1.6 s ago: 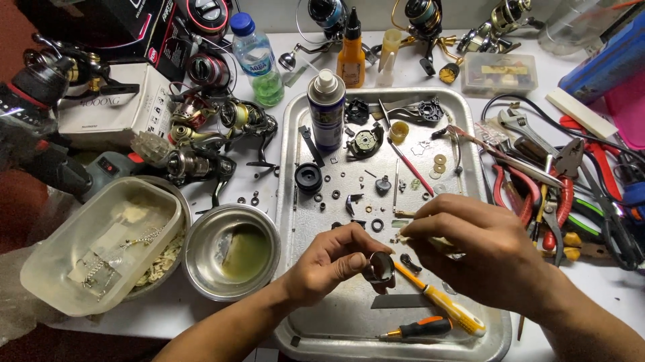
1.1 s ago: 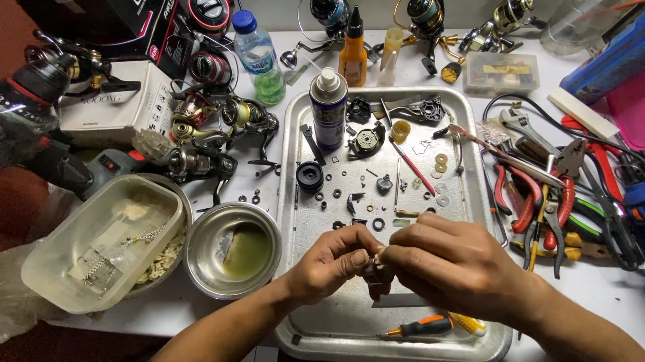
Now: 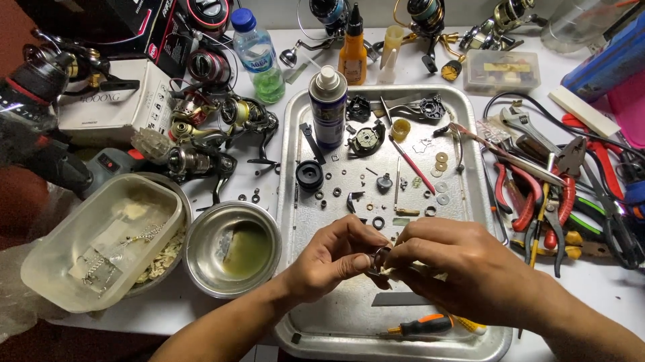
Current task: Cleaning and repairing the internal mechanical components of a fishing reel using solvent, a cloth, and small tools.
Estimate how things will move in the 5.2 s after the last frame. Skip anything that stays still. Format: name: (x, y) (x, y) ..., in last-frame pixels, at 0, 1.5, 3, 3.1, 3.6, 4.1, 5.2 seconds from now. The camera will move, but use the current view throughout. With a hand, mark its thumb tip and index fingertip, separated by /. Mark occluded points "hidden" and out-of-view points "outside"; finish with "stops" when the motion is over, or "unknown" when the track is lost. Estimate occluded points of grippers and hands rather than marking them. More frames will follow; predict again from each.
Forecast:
shiny metal ring sleeve: (380, 261) (382, 259) (366, 233) (364, 230) (363, 229) (372, 230) (348, 273)
stained beige cloth: (413, 261) (414, 265) (512, 119) (515, 120) (511, 181) (501, 152) (503, 175)
left hand: (367, 261)/(376, 245) (370, 260)/(377, 244) (350, 217)/(368, 218) (348, 217)/(363, 215) (349, 211)/(367, 215) (356, 211)/(374, 208) (295, 228)/(341, 205)
right hand: (395, 272)/(388, 268) (392, 272)/(389, 267) (530, 110)/(535, 86) (529, 112)/(528, 95) (509, 169)/(508, 168) (399, 243)/(391, 193) (497, 179)/(520, 151)

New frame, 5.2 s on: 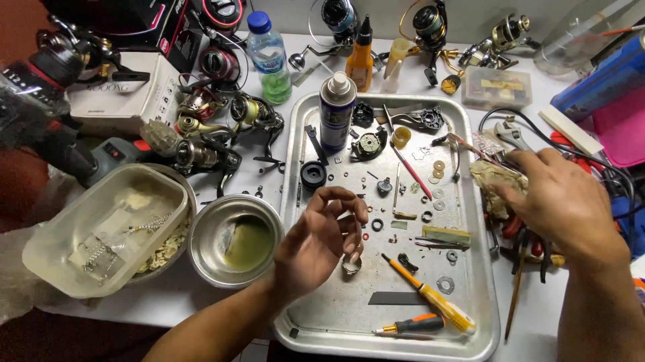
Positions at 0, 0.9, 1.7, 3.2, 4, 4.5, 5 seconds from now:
shiny metal ring sleeve: (351, 264) (351, 264) (351, 264) (351, 264) (351, 264) (349, 265) (394, 236)
stained beige cloth: (498, 183) (360, 280) (364, 270) (382, 243) (532, 171) stops
left hand: (309, 220)/(350, 202) (305, 287)/(367, 193) (307, 334)/(359, 216) (367, 248)/(361, 242) (360, 245)/(359, 212) (307, 228)/(353, 207) (389, 258)/(378, 222)
right hand: (492, 187)/(514, 162) (382, 271)/(367, 245) (377, 265)/(369, 257) (382, 258)/(383, 237) (512, 179)/(530, 157) (360, 276)/(357, 256) (388, 252)/(388, 222)

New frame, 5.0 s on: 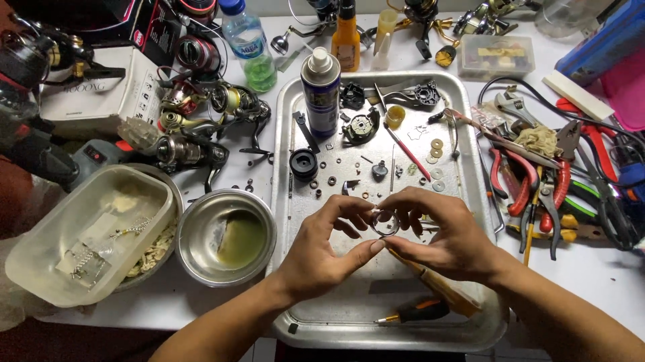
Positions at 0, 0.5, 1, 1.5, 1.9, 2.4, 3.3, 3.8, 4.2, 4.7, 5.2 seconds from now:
shiny metal ring sleeve: (385, 221) (377, 236) (382, 243) (427, 119) (413, 111) (416, 128) (417, 137) stops
black plastic reel housing: (352, 97) (352, 97) (352, 97) (352, 97) (352, 97) (352, 97) (352, 97) (352, 97) (350, 92) (349, 89) (416, 93)
left hand: (382, 245)/(369, 207) (330, 208)/(335, 195) (338, 222)/(340, 206) (340, 224)/(339, 206) (345, 225)/(345, 207) (391, 280)/(385, 270) (369, 274)/(381, 264) (377, 268)/(384, 261) (376, 257)/(379, 250) (375, 257)/(380, 250) (333, 244)/(347, 232)
right hand: (382, 238)/(380, 206) (381, 247)/(372, 222) (390, 261)/(375, 233) (430, 122)/(433, 118) (417, 117)/(415, 113) (413, 139)/(420, 118) (422, 85)/(414, 79) (384, 83)/(383, 72) (351, 108)/(358, 81) (349, 108)/(358, 80) (413, 123)/(427, 97)

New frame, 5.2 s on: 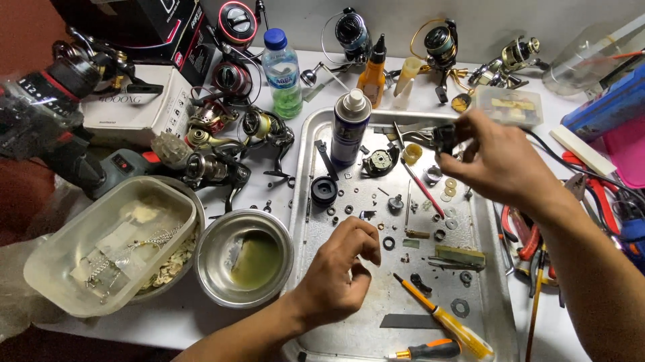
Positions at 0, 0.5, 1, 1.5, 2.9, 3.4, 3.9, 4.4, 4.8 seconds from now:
black plastic reel housing: (445, 139) (414, 263) (435, 228) (342, 303) (336, 289) stops
small silver metal reel part: hidden hidden hidden hidden hidden hidden (417, 272) (399, 316) (400, 320)
left hand: (356, 273)/(372, 264) (412, 295)/(403, 252) (384, 259)/(375, 245) (366, 243)/(362, 233) (374, 246)/(371, 238) (375, 247)/(372, 242) (321, 253)/(315, 246) (391, 328)/(386, 315) (395, 326)/(391, 325)
right hand: (437, 164)/(451, 141) (411, 286)/(412, 250) (434, 251)/(443, 210) (343, 299)/(341, 289) (425, 217)/(424, 200) (422, 210)/(423, 204) (431, 273)/(417, 278) (412, 323)/(401, 309) (414, 324)/(408, 304)

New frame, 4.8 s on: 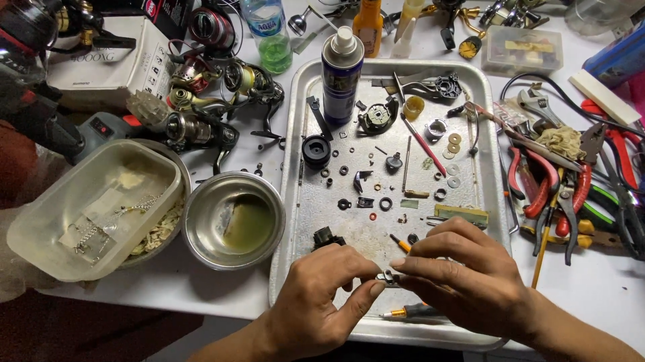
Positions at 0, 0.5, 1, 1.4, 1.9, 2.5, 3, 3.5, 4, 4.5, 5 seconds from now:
small silver metal reel part: (387, 278) (373, 280) (370, 276) (366, 276) (290, 235) hidden hidden hidden hidden hidden hidden
bent pink toothbrush: (520, 139) (520, 139) (520, 139) (520, 139) (520, 139) (520, 139) (520, 139) (520, 139) (520, 139) (520, 139) (511, 129)
left hand: (381, 284)/(377, 283) (368, 284)/(363, 280) (365, 284)/(359, 283) (356, 280)/(353, 282) (230, 268)/(241, 278) (207, 237)/(172, 222) (217, 241)/(180, 221) (217, 234)/(205, 223) (248, 233)/(245, 221) (230, 241)/(247, 224) (239, 239)/(239, 225)
right hand: (403, 281)/(396, 261) (381, 293)/(383, 272) (390, 274)/(383, 278) (377, 286)/(374, 270) (297, 238)/(304, 230) (254, 223)/(262, 224) (256, 221)/(264, 218) (257, 211)/(270, 222) (464, 141)/(474, 140) (511, 94)/(516, 92) (516, 141)/(531, 139)

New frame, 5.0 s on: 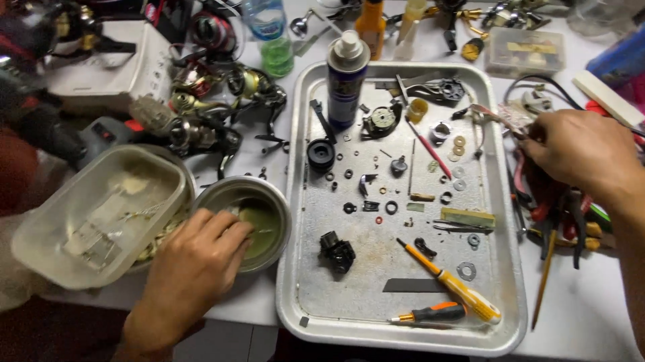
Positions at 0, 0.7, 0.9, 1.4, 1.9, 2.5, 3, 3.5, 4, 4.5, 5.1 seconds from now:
small silver metal reel part: hidden hidden (263, 227) (253, 225) (252, 223) (249, 229) (254, 225) (254, 226) (255, 224) hidden hidden
bent pink toothbrush: (519, 131) (324, 231) (309, 238) (286, 241) (276, 239) (279, 232) (278, 242) (283, 235) (283, 238) (283, 231) (289, 230)
left hand: (247, 243)/(247, 229) (253, 227)/(254, 230) (257, 231)/(250, 231) (248, 237)/(243, 228) (252, 232)/(243, 227) (248, 231)/(237, 230) (257, 233)/(247, 228) (253, 232)/(244, 224) (240, 226)/(242, 228) (267, 234)/(249, 225) (257, 231)/(249, 232)
right hand: (525, 143)/(540, 141) (338, 245)/(355, 240) (331, 254)/(335, 251) (310, 262)/(305, 259) (300, 262)/(280, 230) (302, 249)/(285, 222) (306, 270)/(283, 236) (307, 254)/(291, 225) (307, 255)/(291, 231) (302, 247)/(301, 238) (306, 245)/(313, 245)

